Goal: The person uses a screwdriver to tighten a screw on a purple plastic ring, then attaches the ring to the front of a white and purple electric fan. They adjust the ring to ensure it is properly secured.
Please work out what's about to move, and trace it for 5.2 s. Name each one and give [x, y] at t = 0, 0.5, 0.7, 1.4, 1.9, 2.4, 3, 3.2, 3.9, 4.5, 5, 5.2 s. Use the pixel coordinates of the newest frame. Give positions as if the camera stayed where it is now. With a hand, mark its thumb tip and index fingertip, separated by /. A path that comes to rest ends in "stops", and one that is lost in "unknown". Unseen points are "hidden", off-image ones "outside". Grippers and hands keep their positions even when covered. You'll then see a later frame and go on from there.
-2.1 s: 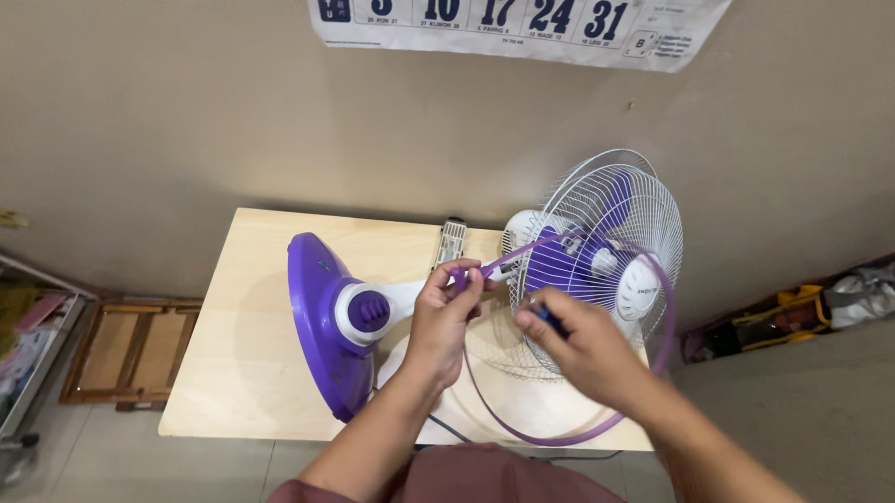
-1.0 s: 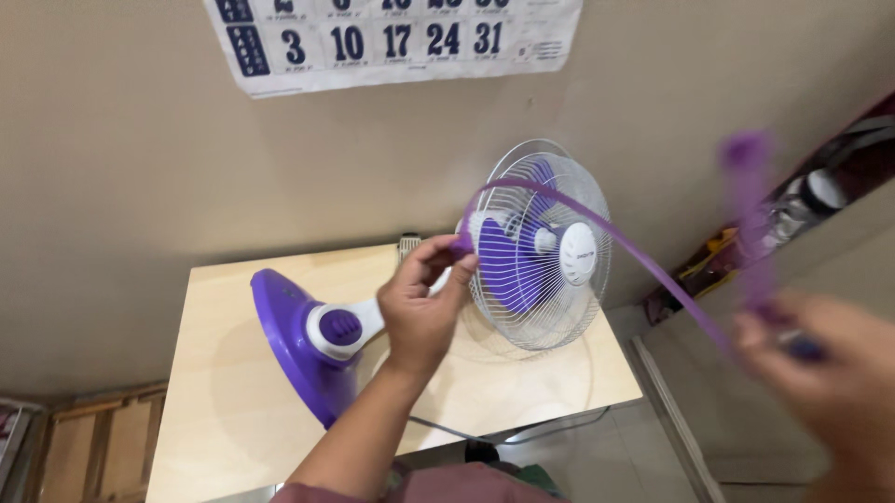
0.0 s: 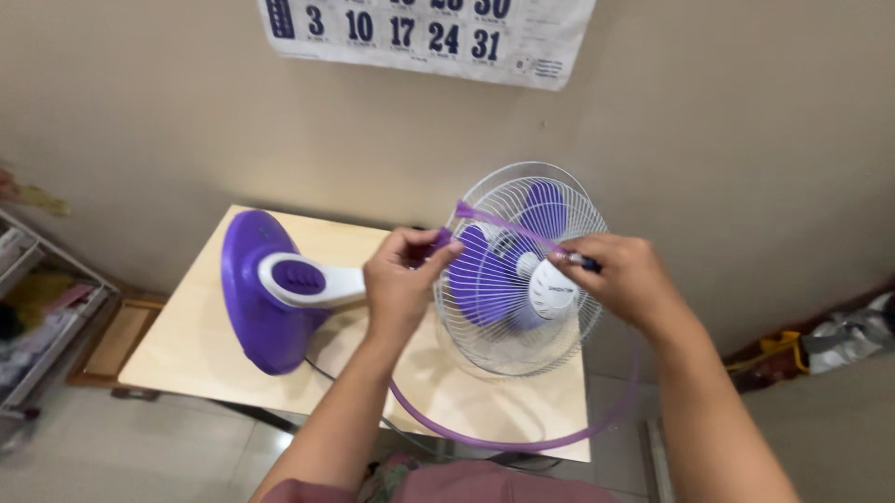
purple plastic ring: [559, 442] [576, 403] [593, 404] [645, 369] [682, 356] [631, 356] [668, 334] [672, 306] [705, 305] [704, 298] [704, 295] [717, 291]
blue-handled screwdriver: [582, 261] [626, 221] [622, 224] [459, 327] [438, 332] [429, 367] stops
white wire front fan grille: [531, 279] [531, 279] [531, 279] [531, 279] [531, 279] [531, 279] [584, 252] [563, 262] [569, 252] stops
small dark screw: hidden hidden hidden hidden [451, 312] [434, 329] [414, 351] stops
left hand: [457, 246]/[445, 237] [438, 241]/[435, 221] [422, 235]/[417, 222] [418, 254]/[415, 244] [433, 265]/[430, 254] [417, 270]/[410, 254] [473, 255]/[457, 231] [476, 251]/[463, 224] [471, 290]/[449, 264] [471, 292]/[452, 267] [480, 286]/[461, 259] [478, 285]/[461, 257]
right hand: [558, 263]/[563, 249] [602, 216]/[612, 215] [598, 219]/[608, 217] [457, 340]/[452, 331] [447, 344]/[436, 328] [483, 393]/[473, 378] [620, 294]/[629, 303] [623, 280]/[592, 288] [629, 254]/[607, 254] [628, 252]/[606, 257] [631, 251]/[608, 266] [631, 251]/[609, 267]

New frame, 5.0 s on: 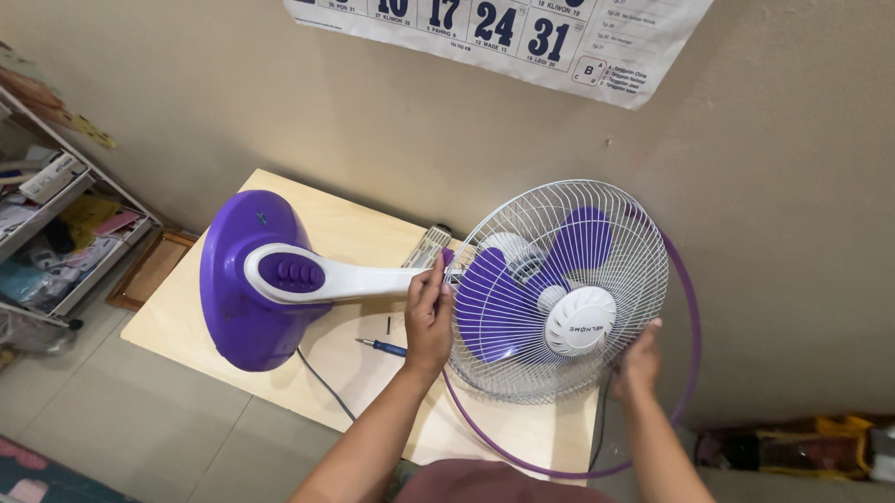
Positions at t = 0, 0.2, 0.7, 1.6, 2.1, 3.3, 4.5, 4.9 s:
purple plastic ring: [681, 405] [695, 407] [684, 409] [681, 406] [688, 407] [656, 441] [654, 363] [658, 351]
white wire front fan grille: [561, 295] [560, 292] [563, 294] [564, 294] [572, 289] [583, 309] [594, 297] [593, 294]
left hand: [449, 286]/[441, 253] [444, 285]/[440, 251] [456, 285]/[445, 252] [450, 279]/[445, 248] [449, 273]/[445, 242] stops
right hand: [657, 321]/[631, 327] [658, 321]/[632, 329] [658, 325]/[635, 325] [654, 322]/[626, 326] [652, 314]/[623, 315] [494, 437]/[492, 411] [570, 377]/[573, 373] [574, 369]/[574, 359]

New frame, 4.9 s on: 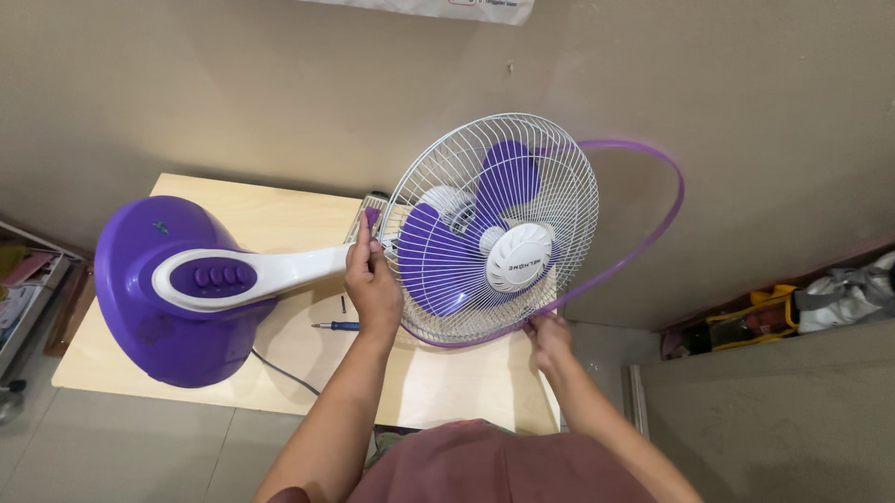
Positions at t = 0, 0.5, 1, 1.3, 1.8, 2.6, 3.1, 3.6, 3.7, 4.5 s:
purple plastic ring: [601, 277] [591, 275] [590, 274] [592, 275] [594, 259] [606, 200] [604, 179] [601, 189] [601, 187] [595, 176]
right hand: [535, 313]/[532, 304] [529, 324]/[537, 306] [538, 314]/[537, 298] [543, 310]/[541, 296] [548, 300]/[543, 290] [586, 260]/[581, 244] [587, 242]/[569, 237] [594, 238]/[573, 232] [593, 237]/[573, 230] [600, 224]/[576, 219]

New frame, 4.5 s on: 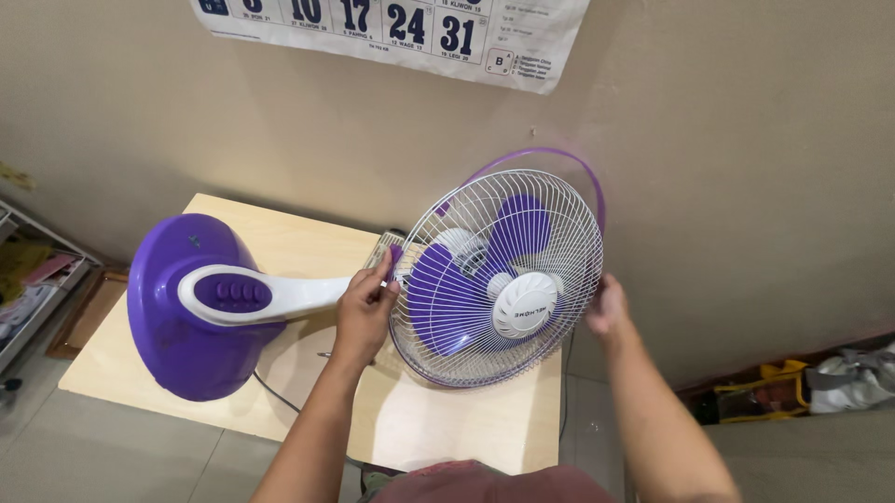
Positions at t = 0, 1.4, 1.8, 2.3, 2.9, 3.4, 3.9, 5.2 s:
purple plastic ring: [603, 231] [585, 277] [582, 279] [567, 290] [544, 324] [551, 325] [575, 329] [561, 321]
white wire front fan grille: [505, 279] [501, 281] [495, 283] [491, 285] [482, 287] [486, 290] [495, 289] [482, 295]
left hand: [400, 284]/[390, 249] [394, 291]/[388, 256] [389, 293]/[387, 257] [385, 290]/[379, 257] [386, 291]/[375, 258] [384, 289]/[374, 258] stops
right hand: [605, 275]/[582, 268] [592, 217]/[578, 215] [587, 216]/[574, 214] [559, 190]/[552, 180] [459, 204]/[468, 185] [456, 179]/[468, 180] [493, 171]/[517, 189] [467, 186]/[454, 171]

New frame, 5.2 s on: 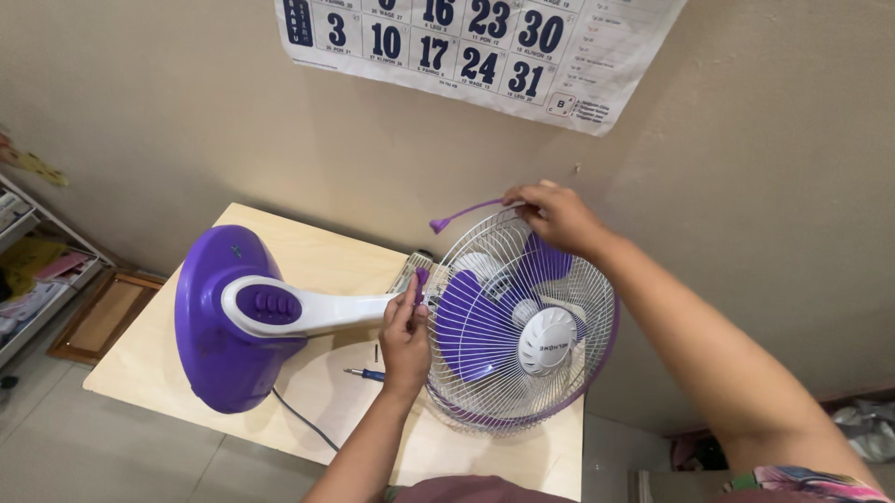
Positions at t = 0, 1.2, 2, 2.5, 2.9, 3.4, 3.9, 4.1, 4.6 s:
purple plastic ring: [606, 352] [622, 367] [594, 408] [627, 380] [621, 373] [603, 379] [595, 380] [596, 380] [601, 376]
right hand: [517, 215]/[505, 201] [598, 385]/[593, 379] [616, 309]/[645, 288] [595, 224]/[587, 214] [610, 225]/[598, 212] [531, 224]/[509, 215] [507, 232]/[482, 227] [505, 236]/[473, 230] [593, 299]/[601, 270]

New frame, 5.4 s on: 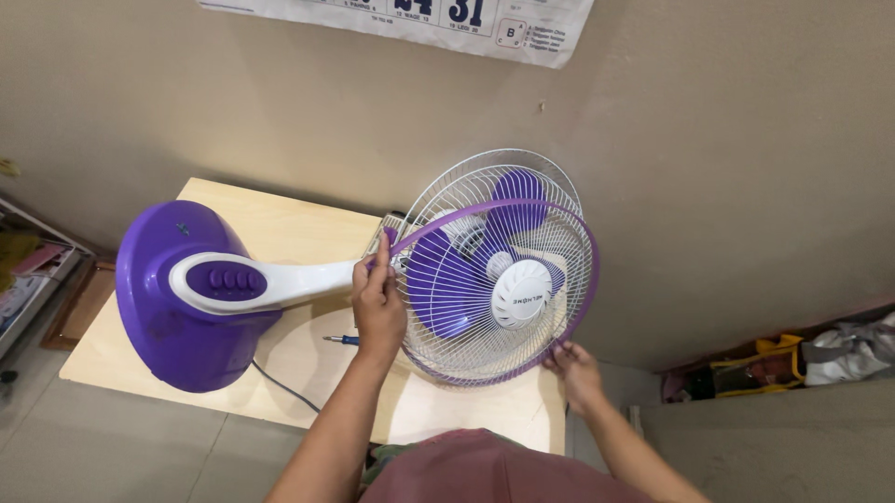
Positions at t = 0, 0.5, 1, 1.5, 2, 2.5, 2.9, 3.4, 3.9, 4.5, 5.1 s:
purple plastic ring: [589, 296] [592, 276] [592, 272] [596, 266] [592, 256] [593, 236] [597, 230] [593, 224] [595, 221] [590, 211] [581, 235]
left hand: [391, 272]/[385, 234] [392, 276]/[389, 237] [391, 278]/[389, 241] [389, 284]/[392, 242] [393, 279]/[391, 240] [393, 280]/[389, 240] [394, 281]/[391, 243] [398, 276]/[390, 243] [399, 267]/[386, 245] [405, 255]/[393, 253] [401, 254]/[391, 253]
right hand: [557, 346]/[553, 343] [559, 322]/[551, 317] [564, 319]/[556, 313] [571, 312]/[560, 302] [585, 279]/[573, 274] [590, 264]/[578, 255] [599, 247]/[579, 246] [597, 240]/[579, 238] [601, 234]/[582, 234] [597, 230]/[579, 229] [589, 206]/[572, 200]

